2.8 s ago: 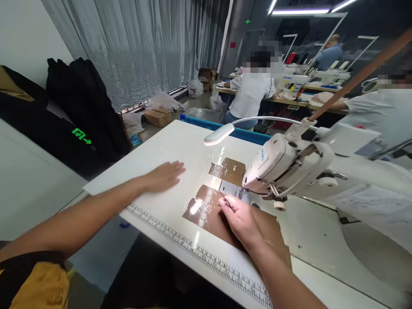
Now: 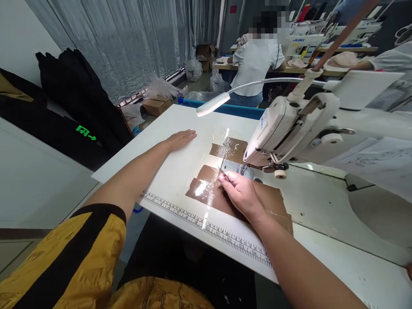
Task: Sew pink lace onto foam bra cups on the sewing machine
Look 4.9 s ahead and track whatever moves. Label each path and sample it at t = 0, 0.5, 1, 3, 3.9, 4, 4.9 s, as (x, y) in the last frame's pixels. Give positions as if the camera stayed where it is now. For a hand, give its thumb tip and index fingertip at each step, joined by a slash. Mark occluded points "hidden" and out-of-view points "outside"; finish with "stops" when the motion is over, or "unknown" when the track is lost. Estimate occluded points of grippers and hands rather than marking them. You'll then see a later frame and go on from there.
metal thread snips: (226, 177) (227, 174) (218, 182) (227, 185) stops
left hand: (193, 135)/(196, 135) (179, 173)/(189, 171) (146, 200)/(167, 201) (145, 225)/(170, 249) (154, 297)/(158, 303) (157, 284)/(159, 287) (177, 243)/(173, 245)
right hand: (221, 175)/(225, 187) (221, 174)/(221, 180) (217, 186)/(215, 177) (175, 219)/(168, 218) (194, 263)/(195, 270) (203, 278)/(203, 284) (237, 291)/(237, 295)

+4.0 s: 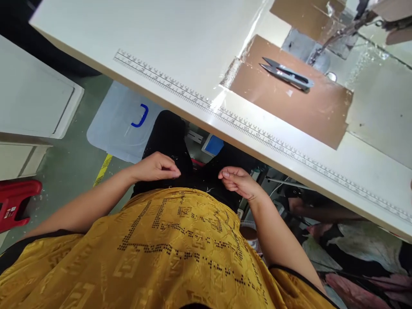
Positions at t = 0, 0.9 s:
left hand: (179, 176)/(179, 178) (188, 152)/(183, 154)
right hand: (222, 173)/(219, 178) (243, 182)/(240, 184)

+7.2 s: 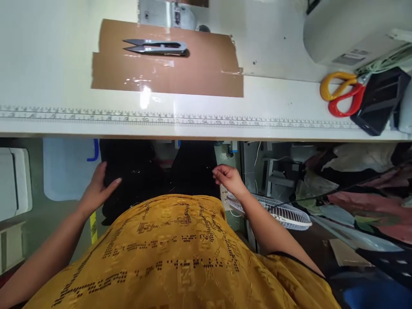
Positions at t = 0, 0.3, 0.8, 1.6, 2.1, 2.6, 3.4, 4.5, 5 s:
right hand: (211, 171)/(211, 176) (203, 170)/(204, 172) (145, 162)/(152, 165) (131, 169)/(136, 169) (144, 160)/(151, 162) (147, 158)/(151, 162) (140, 165)/(148, 165) (130, 170)/(136, 169) (196, 170)/(200, 170)

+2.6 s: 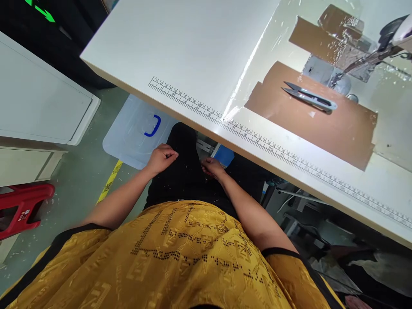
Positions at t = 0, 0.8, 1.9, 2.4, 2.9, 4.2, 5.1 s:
left hand: (178, 153)/(178, 155) (188, 167)/(187, 168) (198, 166)/(203, 164) (184, 158)/(187, 155) (213, 172)/(215, 170) (166, 140)/(165, 144) unknown
right hand: (199, 159)/(200, 164) (198, 164)/(202, 167) (199, 167)/(199, 167) (255, 199)/(252, 200) (264, 191)/(259, 192) (237, 210)/(209, 196) (189, 157)/(191, 148)

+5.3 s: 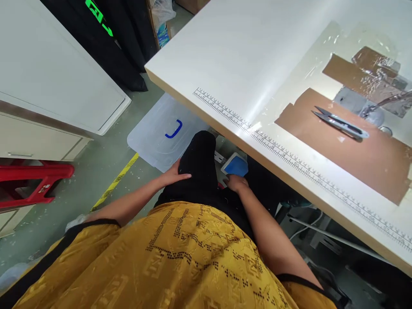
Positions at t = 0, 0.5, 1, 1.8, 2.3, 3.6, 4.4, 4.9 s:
left hand: (191, 174)/(187, 156) (202, 204)/(211, 206) (189, 177)/(190, 158) (214, 165)/(217, 154) (202, 190)/(209, 184) (209, 163)/(211, 159) (199, 152)/(203, 144) (197, 150)/(201, 143)
right hand: (221, 176)/(224, 174) (201, 172)/(196, 164) unknown

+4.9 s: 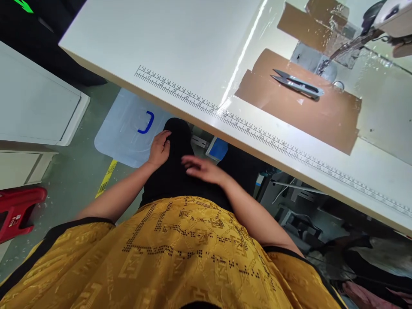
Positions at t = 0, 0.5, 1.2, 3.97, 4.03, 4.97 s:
left hand: (169, 142)/(172, 134) (151, 170)/(150, 164) (135, 159)/(138, 163) unknown
right hand: (188, 168)/(185, 156) (200, 167)/(199, 162) (190, 153)/(188, 160) (228, 161)/(231, 161) (224, 160)/(229, 159) (190, 166)/(193, 167)

